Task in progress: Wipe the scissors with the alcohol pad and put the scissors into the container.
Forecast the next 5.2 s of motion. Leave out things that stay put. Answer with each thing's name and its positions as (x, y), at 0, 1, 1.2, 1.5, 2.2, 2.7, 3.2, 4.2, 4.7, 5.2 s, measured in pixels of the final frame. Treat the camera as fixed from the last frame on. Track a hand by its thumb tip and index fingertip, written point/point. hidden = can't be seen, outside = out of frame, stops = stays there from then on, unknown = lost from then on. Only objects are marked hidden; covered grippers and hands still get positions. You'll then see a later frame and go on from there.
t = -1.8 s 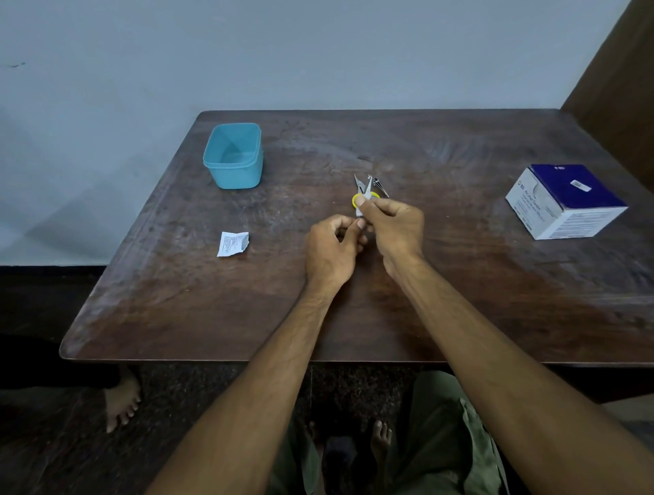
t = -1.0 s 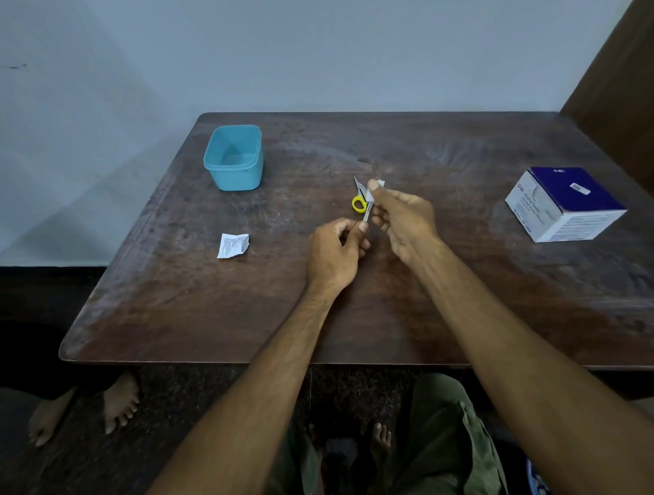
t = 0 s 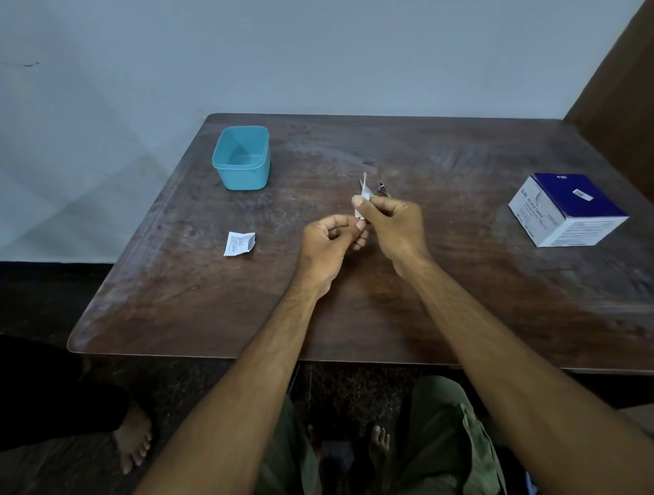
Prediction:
metal tweezers: (364, 199) (370, 204) (367, 199) (367, 201) (368, 197) (362, 200) (359, 202) (360, 208) (353, 222) (360, 227)
white alcohol pad: (364, 200) (369, 195) (365, 203) (366, 194) (370, 215) (367, 224) (361, 235) (363, 231) (374, 216) (368, 205)
left hand: (361, 225)/(364, 227) (361, 224)/(364, 226) (358, 223)/(363, 226) (360, 223)/(362, 224) (369, 194)/(370, 201) (361, 194)/(363, 199) (348, 197)/(360, 196) (355, 198)/(369, 208) (350, 214)/(360, 216) (357, 217)/(367, 216)
right hand: (356, 198)/(354, 215) (362, 185)/(361, 200) (357, 198)/(359, 210) (360, 188)/(362, 200) (358, 219)/(362, 210) (356, 225)/(360, 217) (357, 230)/(359, 223) (359, 225)/(358, 229) (375, 208)/(371, 217) (365, 200)/(361, 210)

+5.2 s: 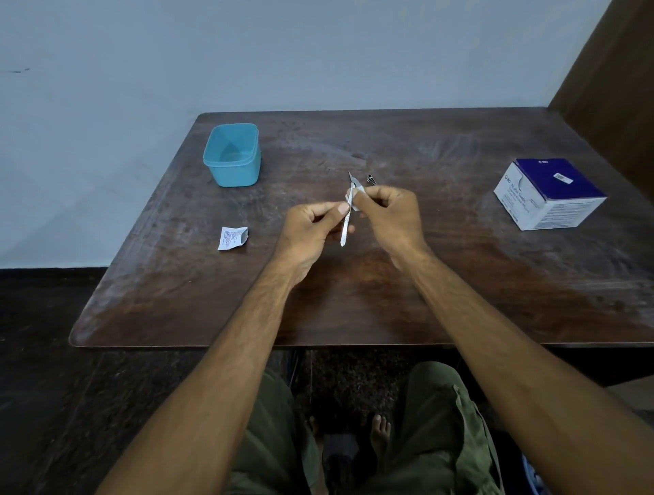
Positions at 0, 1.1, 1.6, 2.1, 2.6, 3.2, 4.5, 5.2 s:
metal tweezers: (347, 216) (356, 205) (354, 207) (359, 207) (354, 206) (347, 195) (350, 207) (347, 202)
white alcohol pad: (355, 195) (368, 208) (355, 207) (356, 207) (352, 195) (351, 189) hidden (369, 207)
left hand: (345, 207)/(355, 206) (349, 226)/(354, 228) (349, 227)/(355, 229) (351, 228)/(354, 231) (350, 226)/(356, 233) (342, 219)/(347, 224) (344, 226)/(347, 235) (339, 223)/(345, 226)
right hand: (351, 190)/(348, 200) (367, 199)/(364, 204) (355, 199)/(355, 200) (356, 203)/(353, 207) (353, 196)/(351, 195) (358, 191)/(352, 182) (367, 203)/(360, 189) (369, 207)/(365, 206)

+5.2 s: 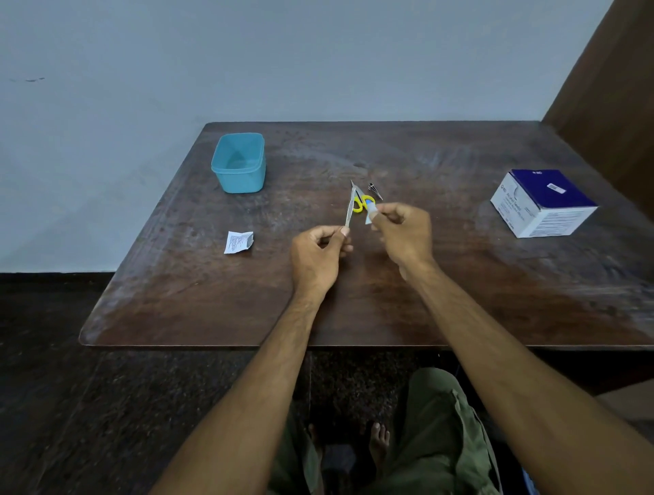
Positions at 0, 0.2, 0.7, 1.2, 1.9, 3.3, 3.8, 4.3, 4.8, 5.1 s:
metal tweezers: (350, 208) (353, 212) (346, 213) (248, 151) (249, 159) (251, 165) stops
white alcohol pad: (371, 213) (359, 216) (350, 218) (336, 194) (332, 199) (386, 211) (385, 212) (384, 209) (367, 217) (366, 227)
yellow-handled scissors: (361, 197) (361, 197) (361, 197) (361, 197) (361, 197) (361, 197) (362, 199) (352, 203) (361, 218) (360, 228)
left hand: (343, 229)/(348, 232) (347, 230)/(352, 233) (341, 234)/(347, 237) (245, 159)/(244, 170) (241, 154)/(223, 140) (355, 196)/(346, 204) (348, 202)/(343, 201) (334, 210)/(342, 214) (345, 223)/(344, 227) (353, 233)/(354, 227)
right hand: (371, 213)/(368, 213) (358, 216)/(358, 215) (348, 219)/(350, 218) (335, 191)/(336, 192) (332, 198)/(332, 195) (387, 210)/(388, 208) (386, 210)/(386, 210) (387, 206)/(386, 205) (371, 215)/(367, 215) (370, 228)/(366, 225)

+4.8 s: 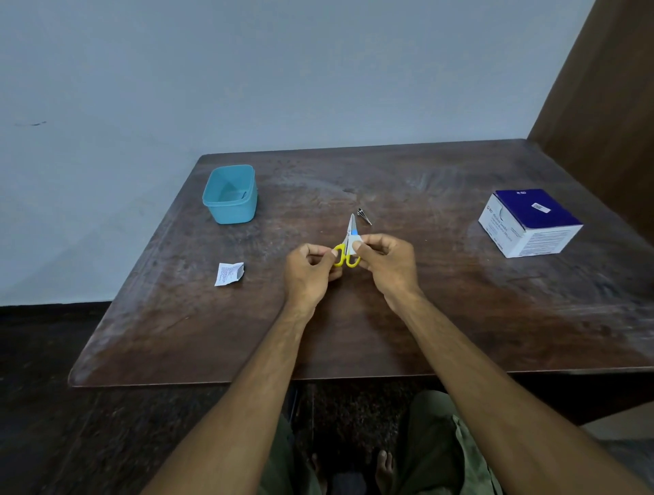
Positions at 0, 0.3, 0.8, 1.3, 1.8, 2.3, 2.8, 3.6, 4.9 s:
white alcohol pad: (354, 244) (353, 255) (348, 229) (340, 228) (340, 229) (337, 249) (341, 242) (326, 251) (337, 260)
yellow-handled scissors: (348, 245) (347, 255) (346, 254) (343, 253) (342, 254) (340, 252) (342, 251) (331, 241) (333, 240)
left hand: (332, 251)/(332, 255) (340, 261)/(341, 255) (340, 262)/(341, 255) (338, 261)/(338, 254) (338, 260)/(339, 255) (336, 259)/(337, 253) (335, 259)/(337, 252) (323, 260)/(325, 244) (320, 259)/(323, 244)
right hand: (357, 242)/(354, 242) (357, 256)/(353, 253) (360, 233)/(348, 227) (358, 236)/(349, 230) (347, 241)/(345, 232) (347, 262)/(342, 255) (358, 262)/(348, 247) (339, 260)/(333, 254) (352, 268)/(344, 264)

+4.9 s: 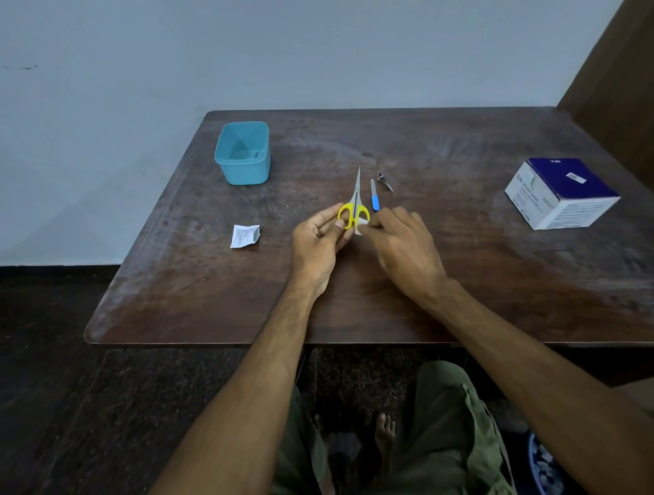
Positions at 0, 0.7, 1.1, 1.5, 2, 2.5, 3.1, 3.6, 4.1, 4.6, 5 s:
white alcohol pad: (361, 226) (358, 192) (357, 195) (365, 180) (361, 197) (359, 194) (361, 191) (358, 204) (351, 215) (353, 226) (360, 210)
yellow-handled scissors: (356, 204) (362, 211) (359, 211) (362, 211) (362, 213) (357, 208) (358, 209) (358, 212) (354, 211) (357, 212) (363, 215)
right hand: (376, 233)/(367, 230) (368, 211)/(365, 200) (369, 211)/(367, 200) (381, 191)/(374, 184) (379, 211)/(369, 202) (371, 200)/(362, 194) (375, 197)/(365, 189) (374, 228)/(366, 221) (368, 246)/(365, 236) (375, 231)/(370, 233) (374, 217)/(363, 214)

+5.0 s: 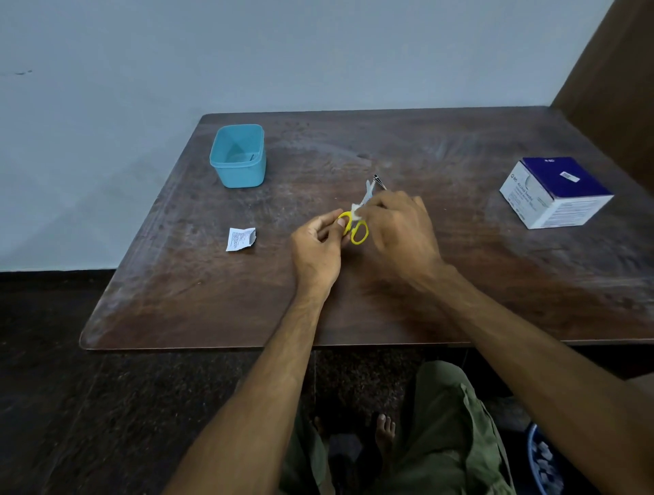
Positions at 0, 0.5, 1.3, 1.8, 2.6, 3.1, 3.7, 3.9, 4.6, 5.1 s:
white alcohol pad: (356, 211) (371, 187) (364, 202) (349, 205) (368, 180) (359, 172) (350, 208) (355, 195) (343, 203) (338, 205)
yellow-handled scissors: (359, 216) (362, 219) (361, 205) (354, 209) (356, 209) (359, 211) (352, 212) (357, 211) (352, 210) (345, 205)
left hand: (341, 221)/(344, 212) (344, 222)/(347, 212) (358, 224)/(348, 204) (364, 233)/(365, 217) (344, 218)/(352, 216) (346, 218)/(354, 215) (341, 218)/(351, 216) (343, 218)/(355, 216) (344, 222)/(355, 216) (338, 223)/(349, 211)
right hand: (369, 218)/(359, 215) (386, 202)/(377, 196) (363, 204)/(362, 203) (349, 204)/(347, 204) (377, 183)/(369, 181) (370, 181)/(358, 175) (366, 223)/(356, 214) (369, 215)/(362, 205) (356, 226)/(350, 214) (351, 220)/(346, 216)

